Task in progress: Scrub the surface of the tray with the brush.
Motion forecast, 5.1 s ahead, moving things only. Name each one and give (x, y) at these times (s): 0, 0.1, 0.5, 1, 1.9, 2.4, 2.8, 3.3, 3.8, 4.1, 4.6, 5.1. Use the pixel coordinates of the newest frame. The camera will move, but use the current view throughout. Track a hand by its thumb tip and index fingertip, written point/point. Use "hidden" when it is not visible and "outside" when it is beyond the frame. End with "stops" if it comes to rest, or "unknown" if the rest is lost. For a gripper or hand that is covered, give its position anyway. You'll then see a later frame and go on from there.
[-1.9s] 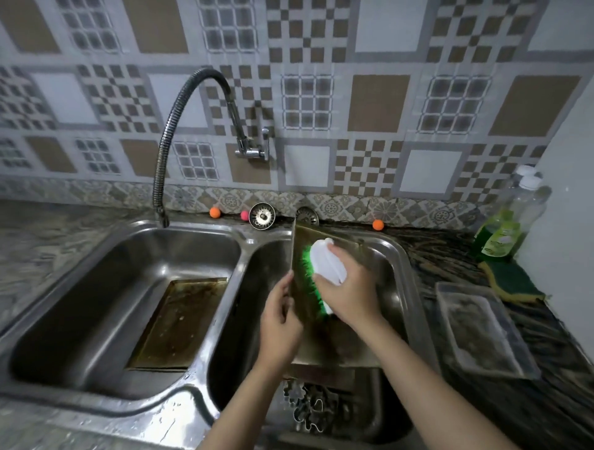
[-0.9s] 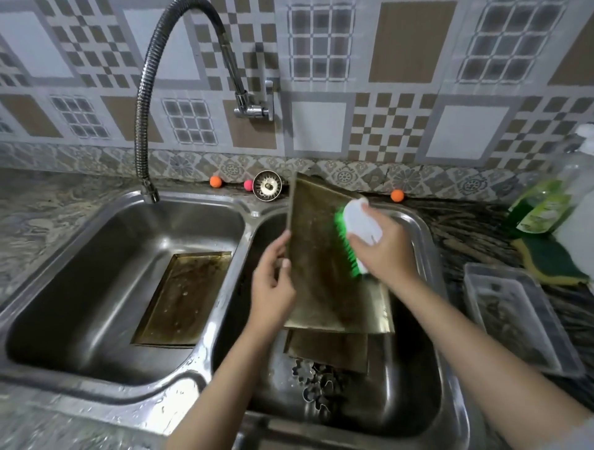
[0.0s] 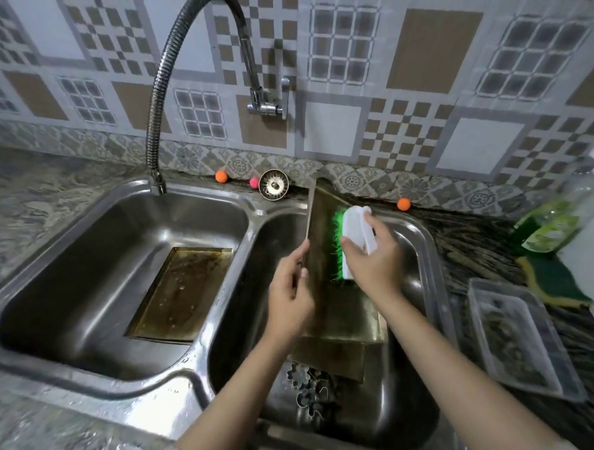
white scrub brush with green bristles: (354, 241) (320, 256) (330, 269) (405, 259) (400, 252) (367, 265) (377, 252) (332, 273) (315, 314) (356, 247) (375, 265) (373, 257)
tarnished metal baking tray: (339, 269) (335, 251) (338, 264) (317, 265) (349, 278) (330, 293) (353, 305) (344, 293) (322, 281) (327, 301) (324, 300) (305, 304)
left hand: (304, 268)/(309, 240) (295, 260)/(296, 233) (301, 271)/(303, 246) (265, 268)/(269, 244) (325, 263)/(318, 243) (336, 272)/(342, 246) (324, 274)/(332, 249) (308, 270)/(314, 246) (286, 269)/(285, 243) (313, 278)/(320, 255) (319, 279)/(322, 262) (252, 311)/(255, 283)
right hand: (342, 238)/(364, 214) (312, 258)/(329, 226) (320, 275)/(337, 242) (384, 270)/(392, 239) (376, 283)/(369, 254) (348, 289)/(374, 238) (363, 246)/(393, 215) (319, 283)/(342, 239) (306, 319)/(325, 276) (334, 259)/(358, 220) (347, 290)/(350, 257) (345, 281)/(347, 251)

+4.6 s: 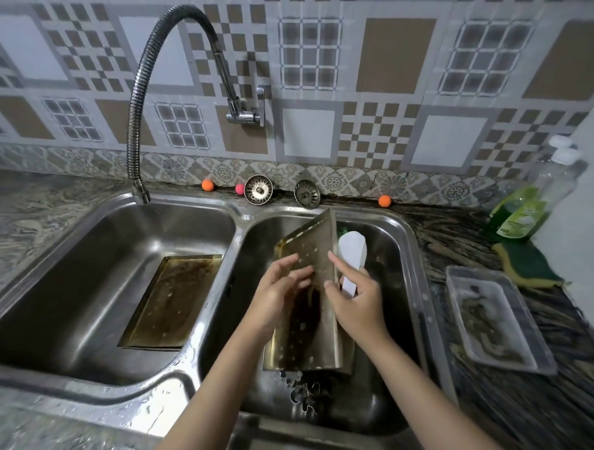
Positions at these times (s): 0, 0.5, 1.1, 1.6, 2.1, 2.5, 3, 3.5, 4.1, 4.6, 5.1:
white scrub brush with green bristles: (352, 258) (347, 250) (238, 271) (243, 289) (266, 292) (348, 309) (497, 311) (479, 307) (347, 282) (347, 240) (299, 253)
tarnished metal baking tray: (307, 295) (288, 301) (155, 273) (176, 290) stops
tarnished metal baking tray: (345, 353) (345, 353) (345, 353) (345, 353) (345, 353) (345, 353) (330, 309) (329, 307) (339, 284) (337, 283) (333, 265)
left hand: (299, 275)/(303, 259) (238, 311)/(241, 284) (104, 279)/(111, 259) (145, 303)/(151, 278) (167, 275)/(166, 258) (287, 306)/(282, 295) (303, 315)/(306, 292) (308, 297)/(305, 275) (299, 299)/(301, 266) (285, 276)/(291, 247) (280, 264)/(286, 237)
right hand: (328, 284)/(328, 252) (323, 274)/(323, 245) (234, 269)/(245, 242) (238, 286)/(258, 260) (261, 287)/(280, 258) (337, 308)/(360, 272) (482, 305)/(511, 277) (471, 302)/(486, 274) (340, 284)/(355, 245) (337, 236)/(359, 206) (291, 253)/(309, 214)

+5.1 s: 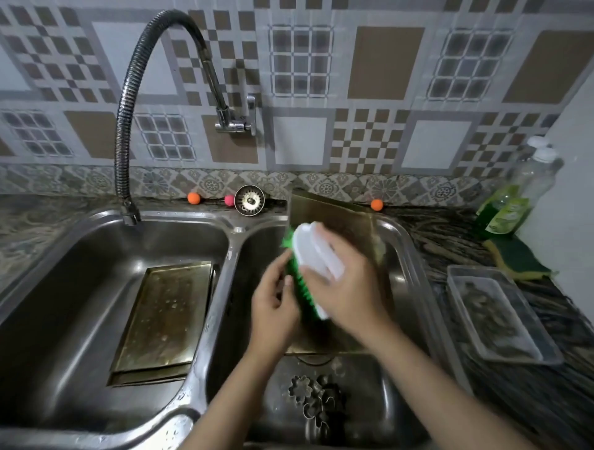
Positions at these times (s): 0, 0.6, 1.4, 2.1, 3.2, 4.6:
white scrub brush with green bristles: (311, 266) (345, 242) (347, 259) (385, 255) (359, 267) (314, 321)
tarnished metal baking tray: (336, 274) (329, 275) (320, 272) (303, 264) (333, 304) (292, 267)
left hand: (289, 278)/(294, 250) (280, 270)/(286, 243) (276, 270)/(280, 245) (249, 277)/(253, 251) (324, 292)/(313, 251) (276, 269)/(265, 233)
right hand: (303, 267)/(317, 225) (338, 237)/(354, 203) (336, 256)/(355, 222) (365, 267)/(372, 233) (351, 271)/(375, 221) (310, 326)/(337, 274)

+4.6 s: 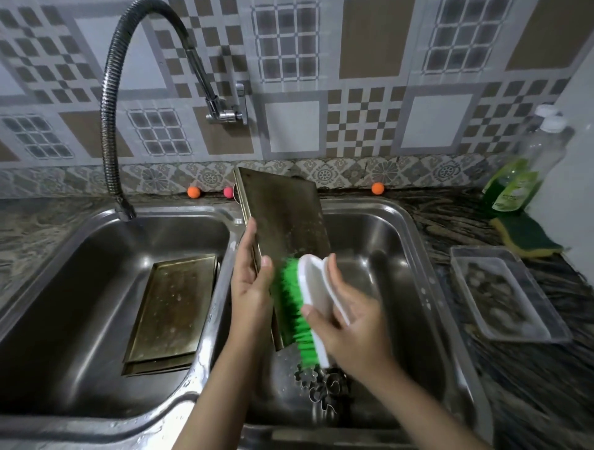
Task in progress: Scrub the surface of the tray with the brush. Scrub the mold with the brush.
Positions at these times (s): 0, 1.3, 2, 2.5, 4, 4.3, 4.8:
white scrub brush with green bristles: (310, 308) (310, 300) (354, 228) (370, 226) (272, 294) (287, 298) (421, 298)
tarnished metal baking tray: (288, 255) (287, 264) (308, 282) (298, 306) (191, 304) (178, 306) (178, 306)
left hand: (269, 257)/(256, 222) (270, 268)/(261, 229) (320, 301)/(290, 248) (267, 306)/(272, 288) (153, 322)/(152, 300) (164, 284)/(165, 270) (335, 400)/(346, 356)
right hand: (305, 313)/(331, 260) (300, 303)/(325, 254) (306, 249)/(311, 228) (328, 249)/(327, 220) (262, 296)/(283, 257) (276, 298)/(295, 259) (410, 297)/(432, 251)

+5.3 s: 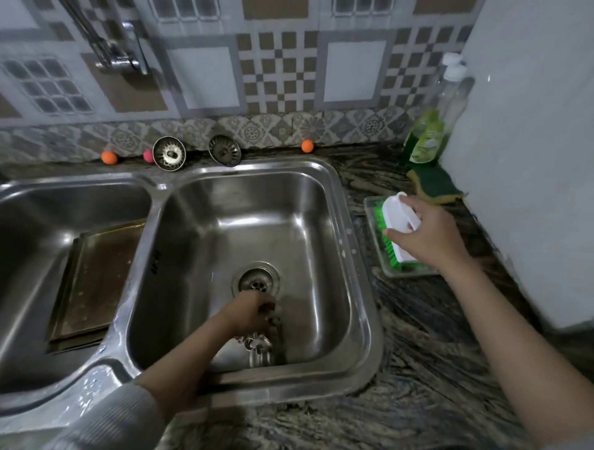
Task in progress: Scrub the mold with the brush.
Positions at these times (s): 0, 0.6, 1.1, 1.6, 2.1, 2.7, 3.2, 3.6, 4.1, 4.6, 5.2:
white scrub brush with green bristles: (397, 229) (356, 220) (273, 238) (277, 272) (279, 265) (277, 272) (282, 272) (275, 269) (282, 260) (261, 277) (242, 282)
small metal cookie cutter mold: (269, 314) (280, 260) (258, 257) (258, 279) (261, 289) (259, 268) (263, 279) (256, 275) (262, 279) (96, 273) (96, 356)
left hand: (266, 317)/(268, 312) (281, 259)/(283, 237) (262, 249)/(269, 233) (261, 266)/(272, 264) (264, 276)/(275, 270) (259, 253)/(260, 254) (270, 268)/(272, 267) (261, 259)/(266, 262) (265, 267)/(271, 263) (91, 273)/(88, 258) (87, 339)/(91, 326)
right hand: (383, 229)/(400, 194) (348, 223)/(370, 175) (269, 230)/(281, 201) (270, 254)/(284, 238) (272, 247)/(287, 236) (274, 254)/(285, 242) (276, 253)/(290, 243) (271, 250)/(283, 239) (274, 242)/(289, 229) (253, 260)/(270, 241) (231, 269)/(252, 248)

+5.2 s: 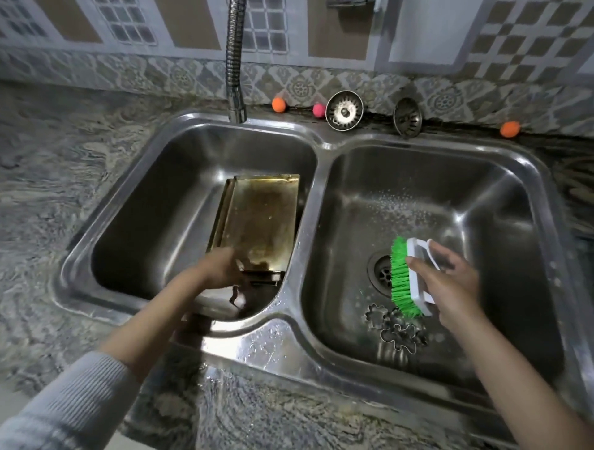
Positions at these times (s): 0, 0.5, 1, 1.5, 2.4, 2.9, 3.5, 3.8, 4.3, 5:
white scrub brush with green bristles: (411, 276) (470, 291) (510, 300) outside (492, 278) (448, 285) (447, 279) (460, 277) (450, 296) (450, 275)
small metal cookie cutter mold: hidden hidden (419, 316) (465, 276) (455, 271) (412, 275) (428, 270) (430, 279) (406, 257) (428, 276)
left hand: (246, 281)/(249, 270) (390, 331)/(400, 292) (414, 329)/(428, 300) (485, 297)/(479, 262) (469, 267)/(468, 253) (417, 267)/(419, 261) (439, 263)/(446, 257) (446, 278)/(440, 265) (417, 244)/(406, 252) (434, 274)/(434, 267)
right hand: (405, 259)/(427, 241) (465, 270)/(489, 250) (502, 282)/(531, 256) outside (486, 255)/(509, 234) (449, 264)/(451, 265) (457, 257)/(465, 255) (465, 256)/(466, 245) (451, 272)/(453, 262) (451, 252)/(457, 246)

